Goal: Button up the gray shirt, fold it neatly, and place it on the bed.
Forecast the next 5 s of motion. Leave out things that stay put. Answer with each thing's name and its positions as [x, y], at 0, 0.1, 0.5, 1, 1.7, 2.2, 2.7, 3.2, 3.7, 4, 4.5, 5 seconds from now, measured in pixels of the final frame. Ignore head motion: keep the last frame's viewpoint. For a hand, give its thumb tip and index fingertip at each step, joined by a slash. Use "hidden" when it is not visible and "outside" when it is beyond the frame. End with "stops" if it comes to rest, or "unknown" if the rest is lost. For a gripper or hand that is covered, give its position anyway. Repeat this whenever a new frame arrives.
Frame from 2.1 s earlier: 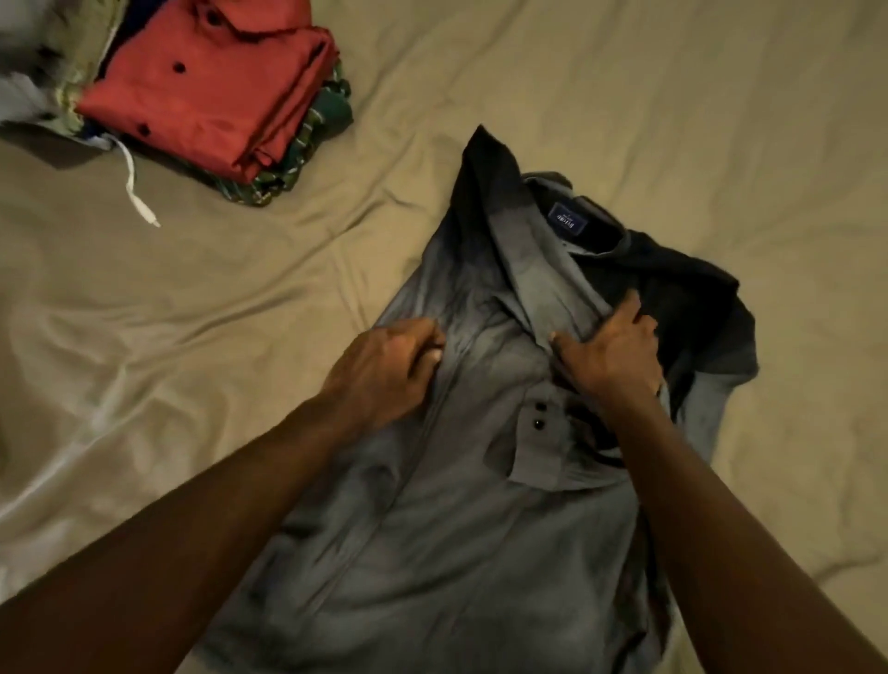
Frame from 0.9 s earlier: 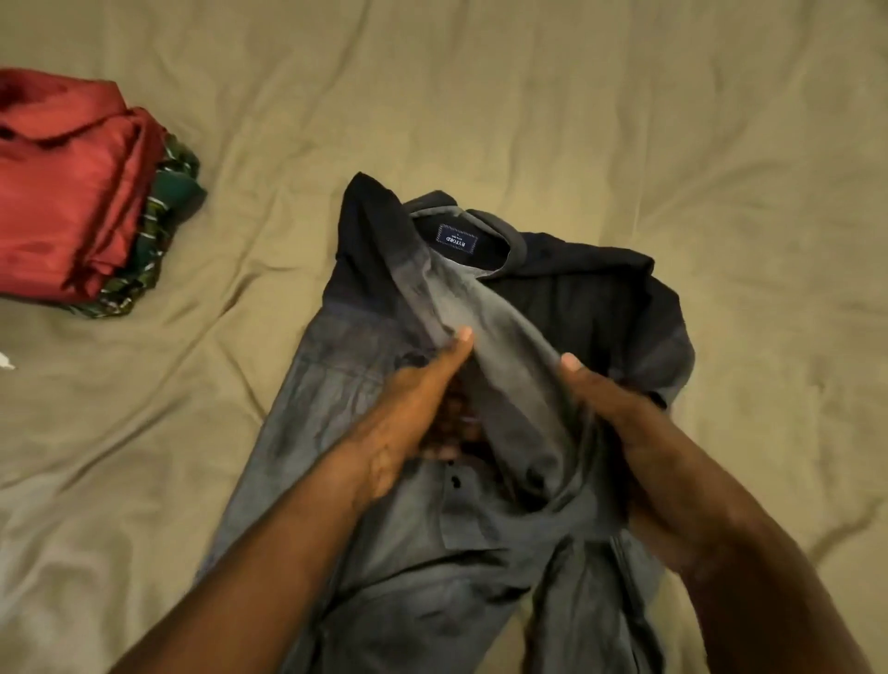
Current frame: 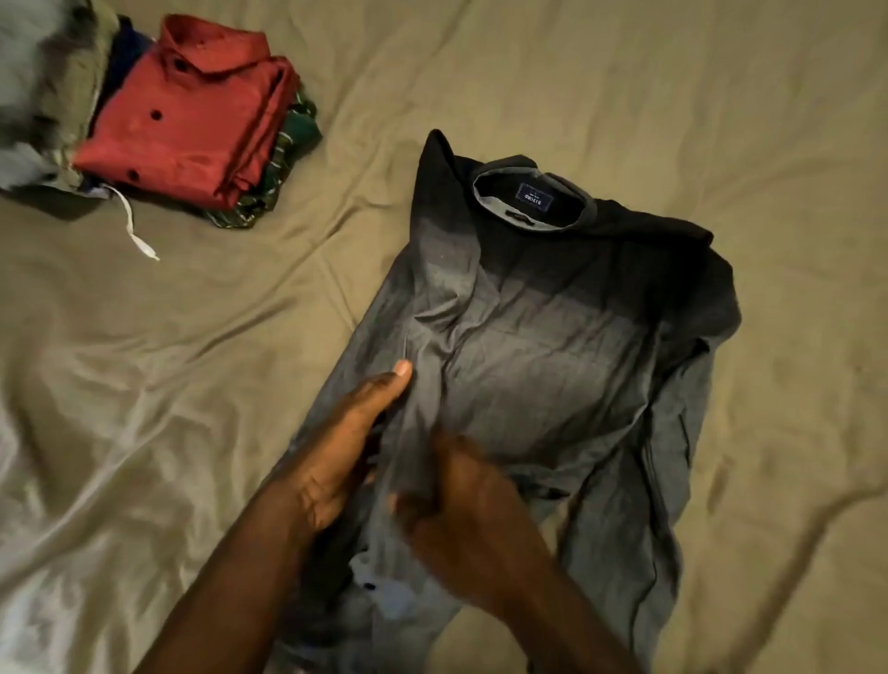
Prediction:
gray ombre button-up shirt: [506, 403] [506, 396] [480, 394] [498, 370] [522, 355] [526, 346] [504, 348] [505, 361] [485, 388] [490, 383] [505, 389] [507, 383]
left hand: [425, 371]/[434, 402] [408, 409]/[384, 395] [409, 183]/[396, 224] [482, 173]/[490, 184] [469, 198]/[472, 194] [473, 182]/[464, 215] [456, 173]/[448, 191] [362, 467]/[331, 435] [365, 499]/[332, 448] [372, 534]/[344, 465] [342, 511]/[319, 566] [324, 427]/[326, 459]
right hand: [387, 483]/[393, 449] [311, 555]/[347, 553] [474, 275]/[481, 322] [548, 313]/[519, 322] [595, 130]/[631, 108] [543, 127]/[571, 102] [514, 211]/[532, 232] [409, 392]/[398, 413] [409, 427]/[382, 425] [463, 384]/[419, 403] [480, 400]/[484, 400] [483, 397]/[501, 400]

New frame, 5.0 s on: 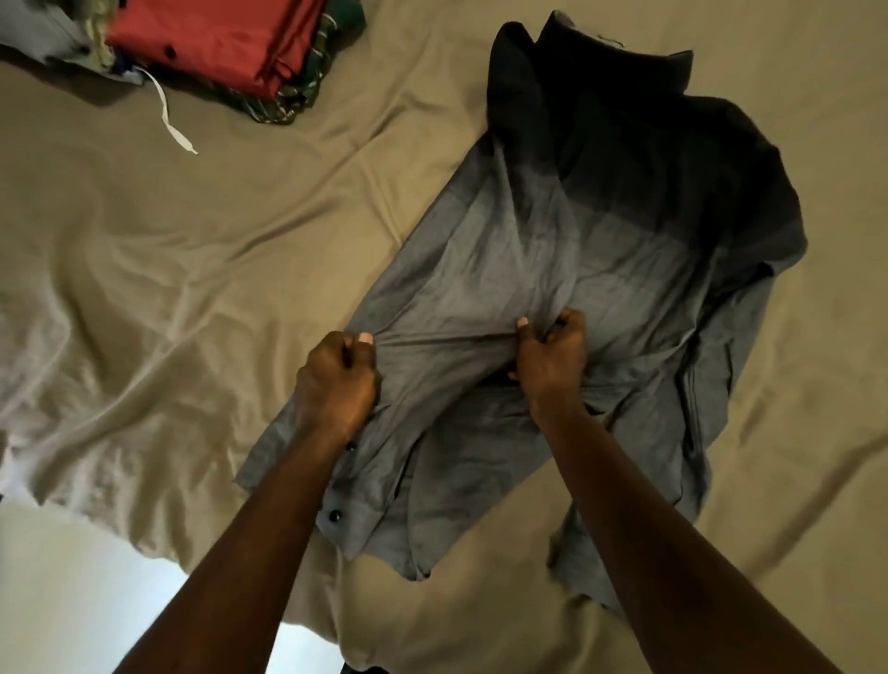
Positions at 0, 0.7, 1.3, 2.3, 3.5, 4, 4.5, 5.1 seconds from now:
gray ombre button-up shirt: [555, 299] [563, 294] [555, 298] [523, 329] [561, 288] [557, 326] [545, 359] [518, 338]
left hand: [368, 329]/[368, 361] [402, 396]/[388, 385] [338, 491]/[351, 458] [513, 224]/[515, 158] [667, 134]/[663, 89] [560, 463]/[539, 459] [569, 542]/[557, 507] [458, 490]/[457, 503]
right hand: [525, 315]/[543, 319] [414, 389]/[422, 387] [363, 453]/[361, 436] [521, 238]/[559, 201] [632, 293]/[657, 281] [665, 373]/[716, 343] [704, 277]/[706, 294] [651, 156]/[674, 151]

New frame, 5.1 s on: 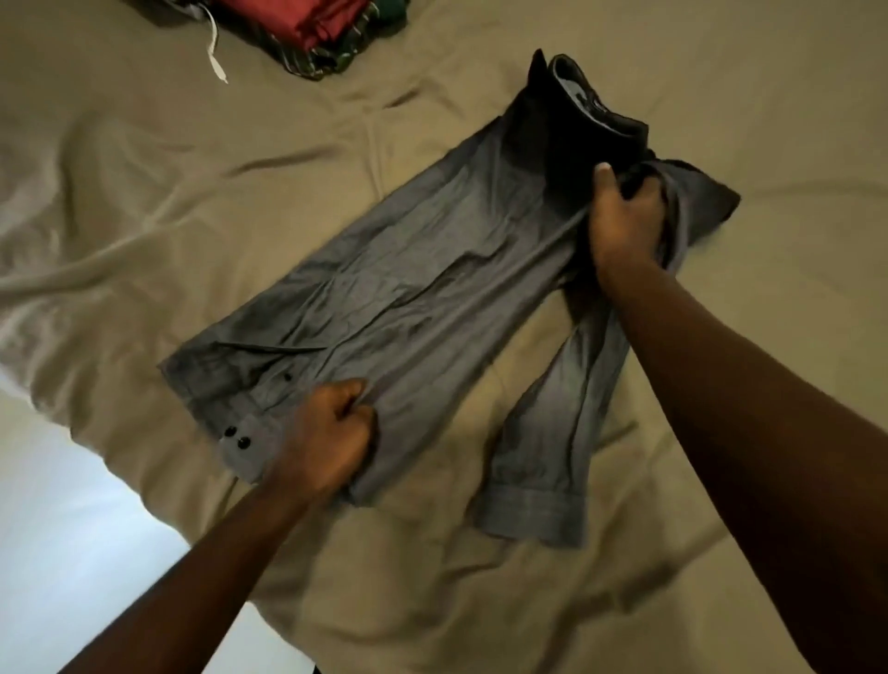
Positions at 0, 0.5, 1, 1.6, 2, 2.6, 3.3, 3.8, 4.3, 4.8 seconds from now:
gray ombre button-up shirt: [458, 292] [440, 260] [448, 269] [452, 304] [455, 304] [442, 305] [438, 284] [449, 289] [477, 272] [475, 244]
left hand: [360, 412]/[358, 428] [288, 343]/[299, 361] [419, 506]/[387, 516] [438, 568]/[420, 549] [450, 539]/[417, 523] [386, 474]/[395, 476] [402, 394]/[389, 328] [569, 222]/[558, 205] [648, 140]/[612, 140] [575, 234]/[553, 260]
right hand: [609, 163]/[637, 175] [526, 195]/[553, 179] [531, 222]/[550, 255] [677, 243]/[674, 249] [737, 227]/[693, 252] [561, 189]/[563, 201] [559, 205]/[583, 198] [615, 262]/[636, 282] [629, 264]/[628, 276] [601, 310]/[629, 285]

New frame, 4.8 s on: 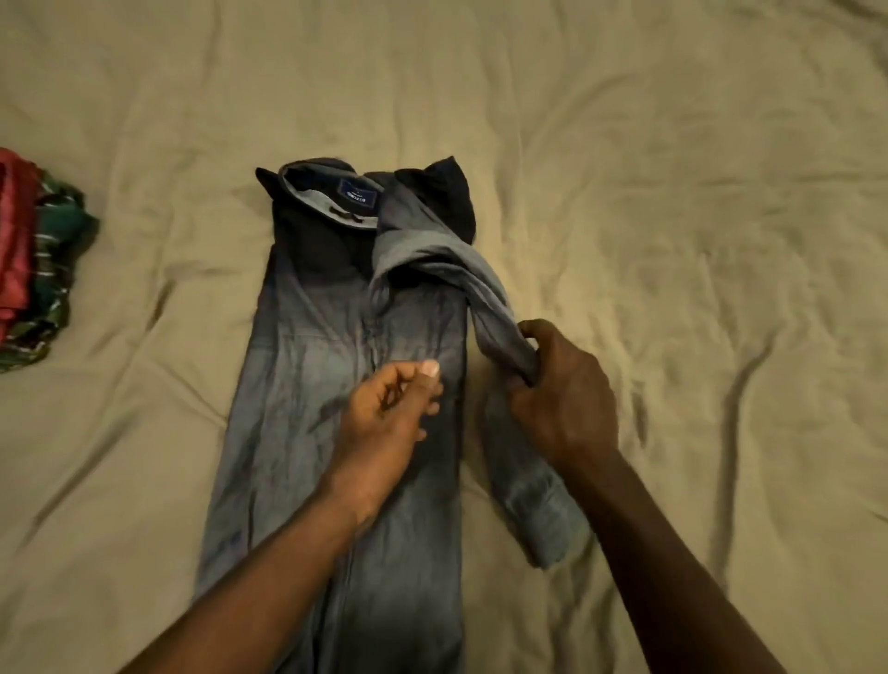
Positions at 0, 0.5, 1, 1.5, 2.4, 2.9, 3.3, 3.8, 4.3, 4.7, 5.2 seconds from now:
gray ombre button-up shirt: [354, 410] [349, 439] [329, 462] [344, 432] [332, 439] [336, 444] [345, 433] [355, 399] [357, 352] [364, 354] [371, 394]
left hand: [441, 357]/[438, 380] [353, 478]/[349, 482] [291, 474]/[300, 479] [281, 312]/[293, 354] [247, 462]/[229, 514] [288, 568]/[265, 521] [430, 474]/[431, 397] [355, 231]/[365, 186] [393, 157]/[390, 133] [274, 164]/[252, 166] [300, 216]/[277, 212]
right hand: [511, 377]/[514, 334] [386, 493]/[424, 438] outside [350, 275]/[360, 294] [340, 447]/[347, 465] [347, 603]/[317, 634] [361, 589]/[399, 621] [368, 327]/[392, 263] [379, 297]/[409, 232] [383, 226]/[415, 171] [393, 275]/[463, 230]

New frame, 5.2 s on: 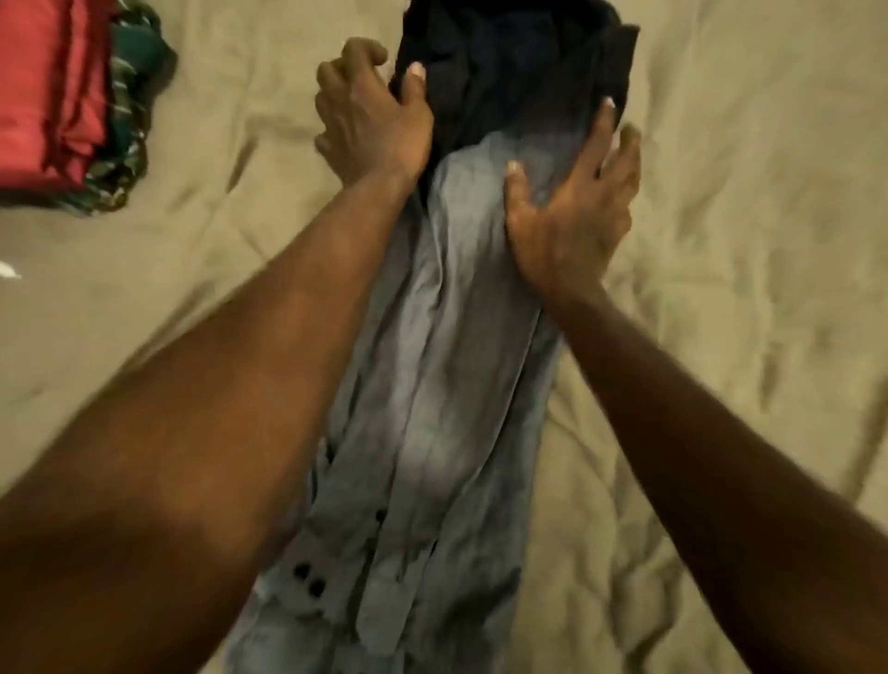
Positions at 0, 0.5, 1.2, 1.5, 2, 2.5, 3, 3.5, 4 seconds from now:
gray ombre button-up shirt: [458, 306] [443, 316] [462, 245] [471, 226] [463, 226] [494, 81] [508, 98] [615, 46] [454, 341]
left hand: [411, 71]/[381, 64] [330, 572]/[309, 548] [356, 203]/[352, 238] [340, 261]/[324, 270] [364, 360]/[314, 310] outside [541, 94]/[480, 17] outside/[589, 14] [338, 303]/[311, 294]
right hand: [515, 164]/[612, 116] [399, 597]/[429, 582] [572, 261]/[583, 273] [564, 331]/[564, 340] [490, 391]/[564, 337] [645, 111]/[629, 109] [541, 93]/[587, 125] outside [510, 308]/[520, 277]

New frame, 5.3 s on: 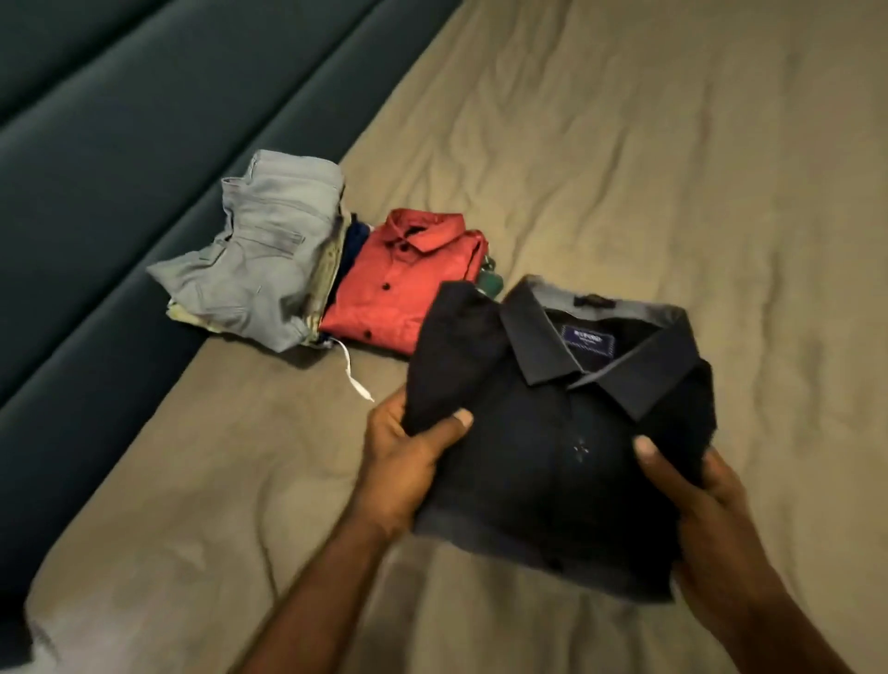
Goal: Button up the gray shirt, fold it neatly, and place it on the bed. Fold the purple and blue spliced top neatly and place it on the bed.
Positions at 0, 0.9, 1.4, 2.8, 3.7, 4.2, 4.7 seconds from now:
gray ombre button-up shirt: [562, 438] [402, 275] hidden hidden hidden [389, 271] [389, 271]
left hand: [473, 425]/[461, 396] [370, 272]/[356, 239] outside/[821, 586] outside outside unknown
right hand: [632, 444]/[628, 405] [440, 294]/[480, 292] outside outside outside unknown

